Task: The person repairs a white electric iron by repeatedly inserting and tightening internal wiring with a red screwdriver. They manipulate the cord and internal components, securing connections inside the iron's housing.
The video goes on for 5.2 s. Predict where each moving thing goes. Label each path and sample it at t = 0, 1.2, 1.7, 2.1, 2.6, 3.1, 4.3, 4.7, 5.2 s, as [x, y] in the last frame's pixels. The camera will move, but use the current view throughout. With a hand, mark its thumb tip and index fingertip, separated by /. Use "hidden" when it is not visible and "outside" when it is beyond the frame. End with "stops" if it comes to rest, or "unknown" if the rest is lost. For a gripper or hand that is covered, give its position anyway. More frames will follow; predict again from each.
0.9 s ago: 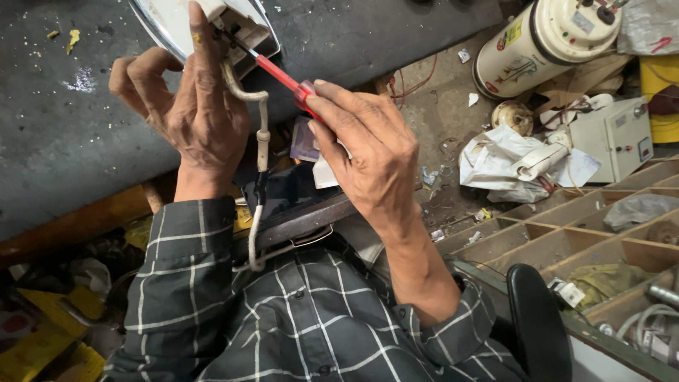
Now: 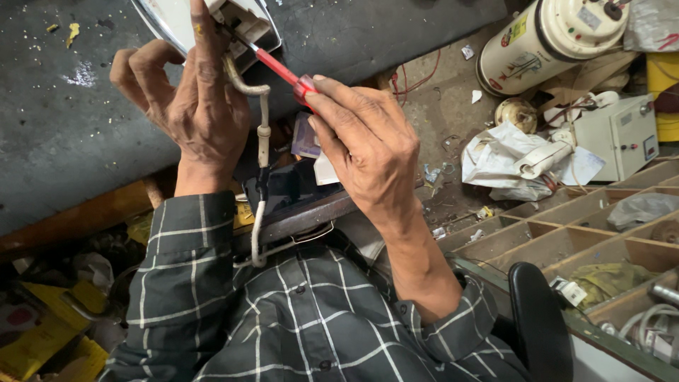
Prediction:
red screwdriver: [289, 77] [297, 81] [297, 83] [296, 82] [296, 79] [294, 79] [298, 68] [303, 64] [309, 69]
white power cord: [263, 145] [260, 144] [260, 144] [259, 144] [260, 143] [259, 142] [270, 141] [277, 140] [281, 138]
left hand: [215, 51]/[198, 3] [208, 51]/outside [201, 53]/outside [201, 51]/outside [202, 51]/outside [201, 51]/[195, 2] [229, 64]/[244, 34] [236, 70]/[250, 37] [243, 72]/[258, 38]
right hand: [311, 116]/[311, 89] [314, 118]/[322, 81] [315, 120]/[323, 83] [314, 117]/[321, 83] [315, 114]/[321, 81] [312, 114]/[318, 82] [324, 103]/[316, 72] [328, 99]/[325, 66] [329, 86]/[332, 58]

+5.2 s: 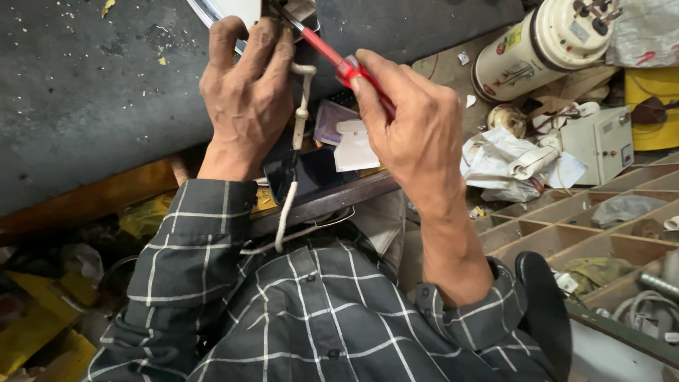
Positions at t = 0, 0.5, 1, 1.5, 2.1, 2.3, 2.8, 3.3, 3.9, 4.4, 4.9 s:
red screwdriver: [338, 62] [345, 63] [344, 66] [346, 63] [347, 65] [344, 68] [349, 64] [351, 63] [345, 73] [345, 69] [345, 79]
left hand: [265, 62]/[285, 29] [278, 63]/[291, 29] [278, 62]/[293, 31] [279, 65]/[293, 33] [282, 69]/[294, 36] [282, 68]/[294, 35] [284, 70]/[296, 34] [287, 69]/[298, 33] [287, 72]/[298, 36] [290, 77]/[301, 42] [291, 79]/[283, 28]
right hand: [356, 79]/[362, 51] [361, 73]/[368, 62] [349, 77]/[368, 65] [342, 82]/[374, 64] [352, 84]/[373, 75] [343, 86]/[370, 65] [348, 86]/[378, 63] [351, 83]/[372, 66] [346, 89]/[370, 73] [348, 92]/[374, 73] [350, 103]/[366, 79]

